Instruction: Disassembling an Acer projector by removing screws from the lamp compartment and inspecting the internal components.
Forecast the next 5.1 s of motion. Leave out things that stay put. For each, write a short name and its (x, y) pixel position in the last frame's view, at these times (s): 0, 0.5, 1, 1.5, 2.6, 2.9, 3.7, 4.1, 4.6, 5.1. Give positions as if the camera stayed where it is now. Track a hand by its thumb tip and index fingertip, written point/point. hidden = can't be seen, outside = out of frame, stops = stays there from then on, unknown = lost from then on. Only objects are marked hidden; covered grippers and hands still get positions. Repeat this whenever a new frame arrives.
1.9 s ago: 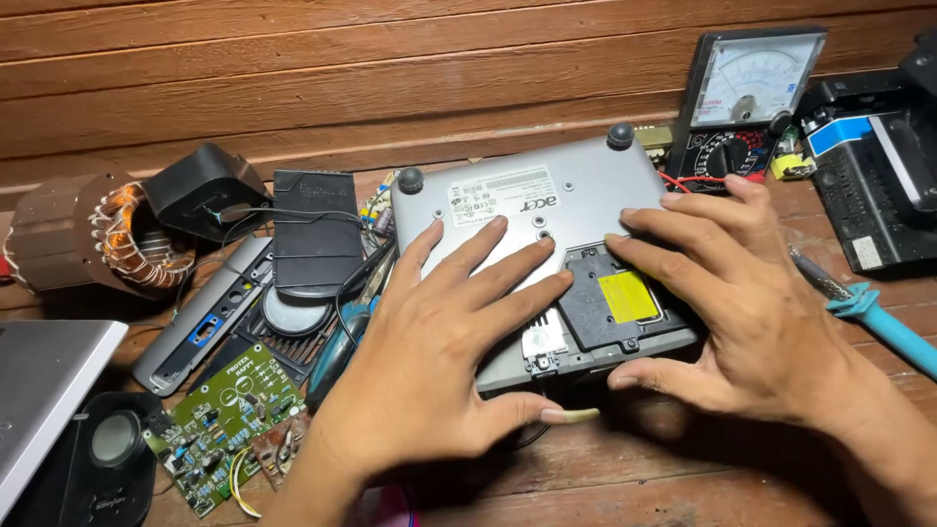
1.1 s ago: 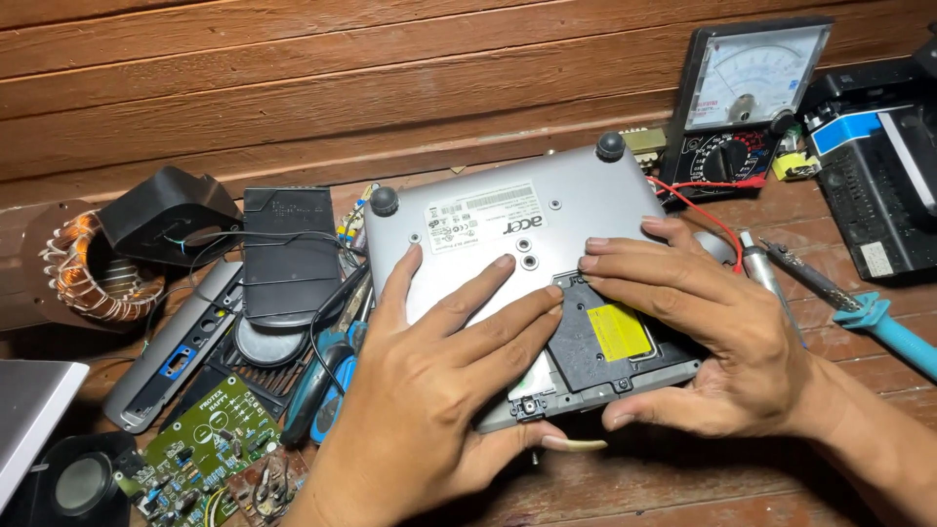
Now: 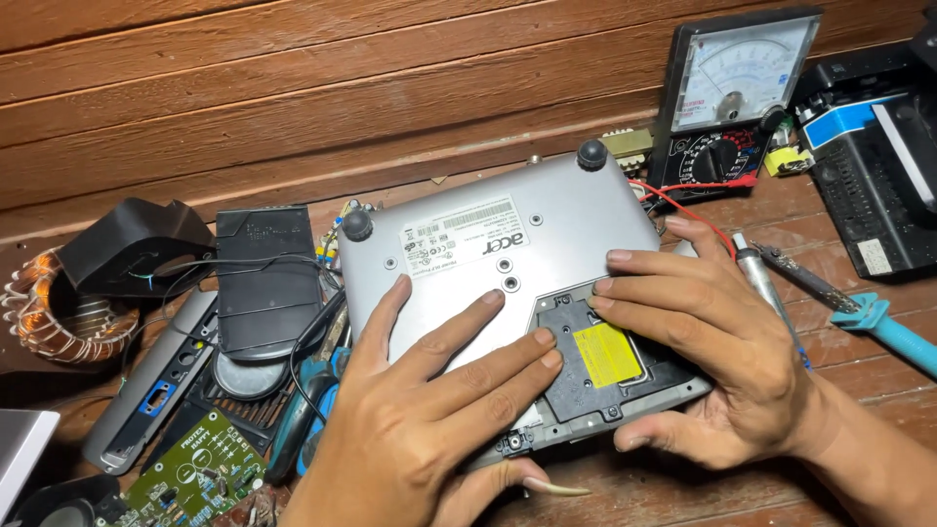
black lamp module with yellow label: (603, 356) (603, 355) (603, 354) (606, 355) (604, 357) (593, 354) (570, 349) (578, 338) stops
left hand: (552, 468)/(555, 364) (533, 453)/(554, 368) (514, 401)/(545, 372) (524, 458)/(512, 350) (541, 468)/(513, 353) (533, 487)/(517, 356) (529, 483)/(491, 327) (534, 469)/(526, 369) (532, 460)/(528, 388) (534, 454)/(538, 403)
right hand: (619, 446)/(602, 309) (616, 453)/(599, 301) (623, 454)/(603, 306) (627, 446)/(605, 298) (631, 457)/(600, 298) (574, 447)/(579, 292) (552, 408)/(565, 319) (570, 401)/(581, 337) (581, 406)/(591, 343) (577, 406)/(591, 339)

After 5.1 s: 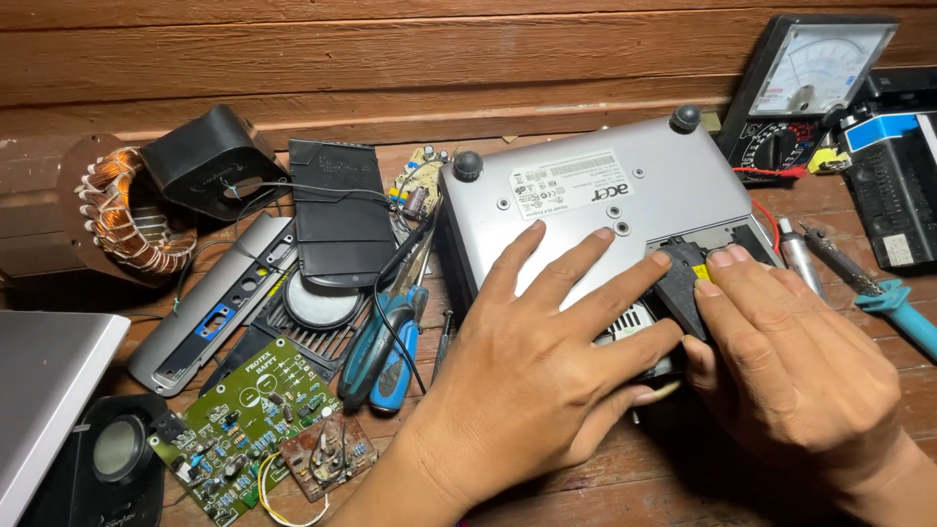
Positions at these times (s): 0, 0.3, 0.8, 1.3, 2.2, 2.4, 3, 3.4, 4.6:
black lamp module with yellow label: (697, 283) (698, 284) (698, 284) (701, 285) (698, 286) (697, 285) (694, 293) (708, 297) (708, 309)
left hand: (647, 387)/(667, 336) (676, 346)/(675, 345) (665, 384)/(672, 337) (673, 387)/(667, 354) (664, 407)/(667, 358) (665, 403)/(677, 355) (663, 418)/(643, 344) (672, 430)/(643, 342) (667, 392)/(663, 309)
right hand: (689, 345)/(702, 287) (690, 346)/(704, 287) (693, 345)/(707, 287) (692, 344)/(709, 288) (688, 344)/(706, 288) (689, 347)/(703, 290) (682, 343)/(696, 280) (678, 345)/(698, 247) (685, 407)/(704, 245)

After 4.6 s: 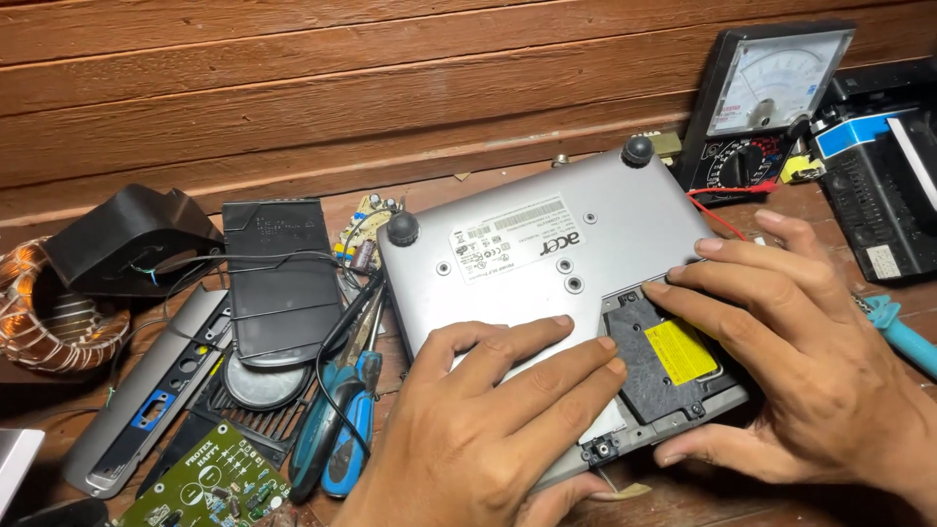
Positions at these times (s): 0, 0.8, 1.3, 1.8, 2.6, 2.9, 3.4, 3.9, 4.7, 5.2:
left hand: (618, 479)/(615, 372) (635, 457)/(621, 379) (625, 456)/(624, 380) (610, 414)/(639, 391) (604, 411)/(631, 384) (625, 433)/(637, 386) (625, 450)/(637, 387) (629, 460)/(643, 387) (624, 456)/(641, 387) (635, 461)/(650, 390)
right hand: (656, 467)/(661, 288) (661, 449)/(649, 306) (646, 447)/(646, 311) (693, 460)/(648, 326) (643, 449)/(650, 337) (646, 451)/(652, 354) (678, 440)/(689, 344) (730, 387)/(763, 332) (730, 398)/(730, 360) (721, 401)/(719, 360)

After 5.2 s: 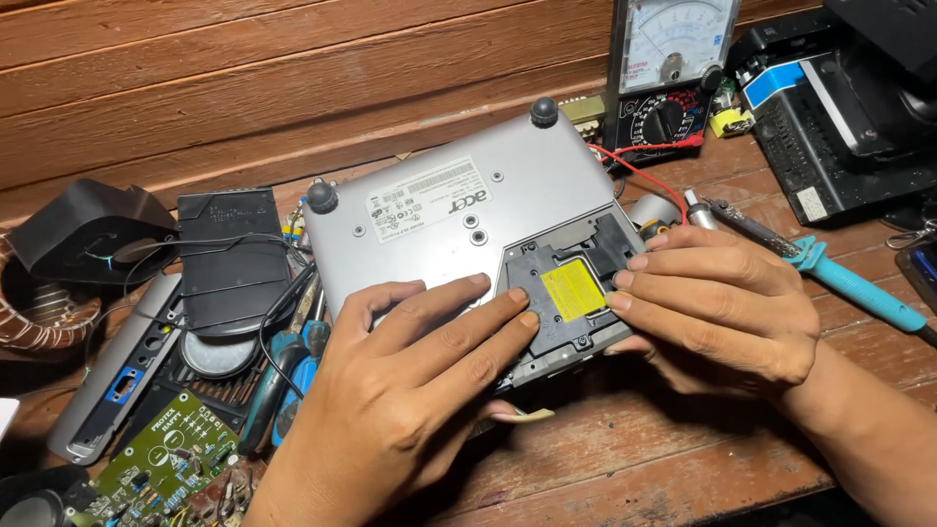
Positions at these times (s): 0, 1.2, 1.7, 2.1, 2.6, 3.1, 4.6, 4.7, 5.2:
red multimeter probe: hidden hidden hidden hidden hidden hidden (674, 303) (674, 303) (683, 259)
left hand: (509, 387)/(531, 326) (495, 388)/(537, 343) (492, 384)/(538, 347) (498, 389)/(533, 343) (492, 384)/(534, 343) (492, 384)/(531, 343) (512, 385)/(544, 349) (515, 374)/(543, 353) (540, 363)/(544, 343)
right hand: (613, 338)/(611, 300) (567, 370)/(586, 320) (572, 372)/(590, 329) (573, 381)/(583, 320) (569, 367)/(586, 323) (568, 367)/(586, 323) (681, 237)/(685, 177) (674, 229)/(701, 196) (673, 225)/(693, 210)

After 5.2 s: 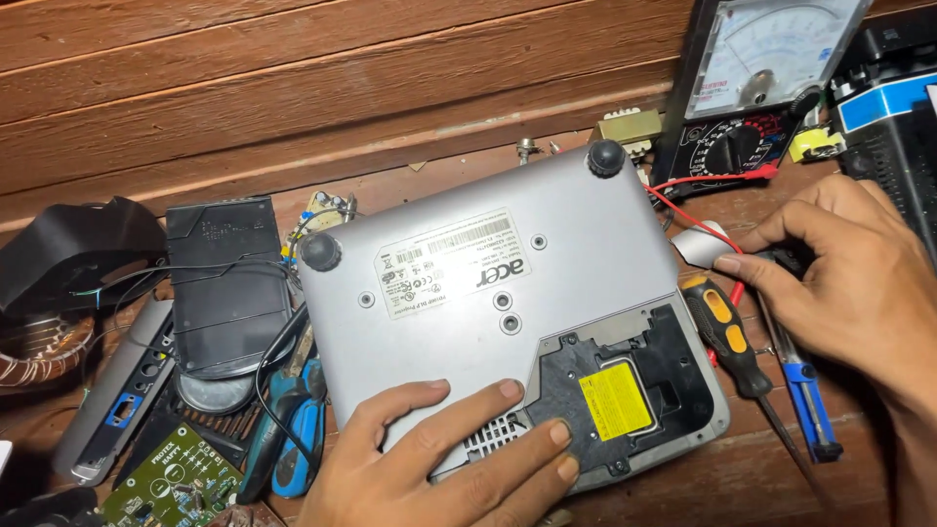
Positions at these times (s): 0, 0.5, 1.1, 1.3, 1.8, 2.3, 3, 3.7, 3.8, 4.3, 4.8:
red multimeter probe: (731, 305) (755, 294) (781, 295) (764, 318) (752, 217) (821, 14) (634, 369) (617, 374) (618, 377) (585, 389) (607, 382)
left hand: (563, 467)/(571, 456) (564, 466)/(575, 450) (534, 488)/(569, 464) (515, 509)/(569, 467) (505, 521)/(557, 480) (497, 523)/(554, 487) (485, 503)/(551, 473) stops
right hand: (724, 262)/(751, 246) (770, 229)/(789, 232) (797, 292)/(798, 226) (790, 277)/(779, 254) (780, 76)/(764, 77) outside (650, 351)/(653, 311) (622, 359)/(623, 330) (625, 360)/(629, 335) (587, 379)/(581, 350) (607, 371)/(605, 336)

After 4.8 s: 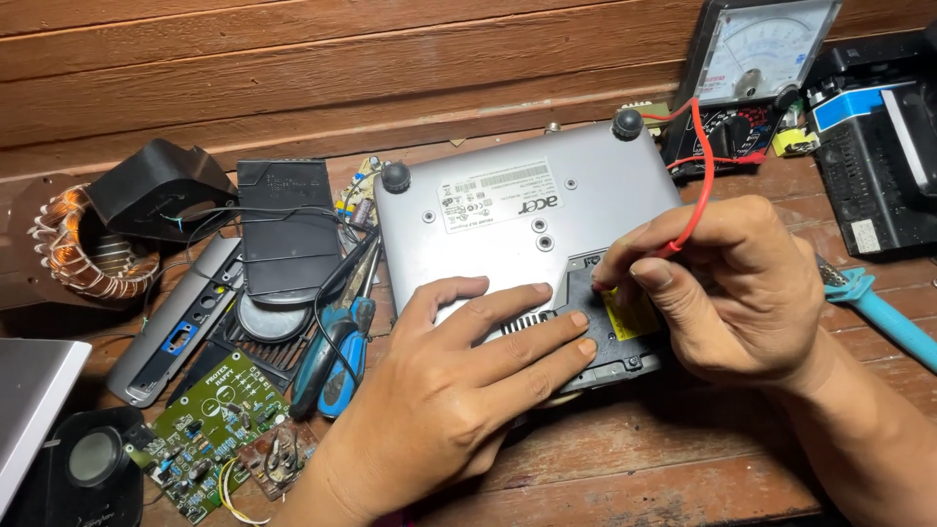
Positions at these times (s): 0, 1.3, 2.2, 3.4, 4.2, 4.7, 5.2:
red multimeter probe: (641, 268) (671, 313) (643, 333) (710, 233) (715, 258) hidden hidden
left hand: (539, 375)/(587, 351) (537, 369)/(590, 346) (541, 379)/(590, 344) (549, 407)/(584, 355) (550, 407)/(586, 359) (561, 413)/(587, 355) (563, 408)/(589, 360)
right hand: (641, 261)/(636, 244) (672, 318)/(665, 301) (634, 345)/(618, 328) (698, 206)/(707, 197) (731, 196)/(788, 214) (644, 441)/(611, 340) (650, 399)/(609, 344)

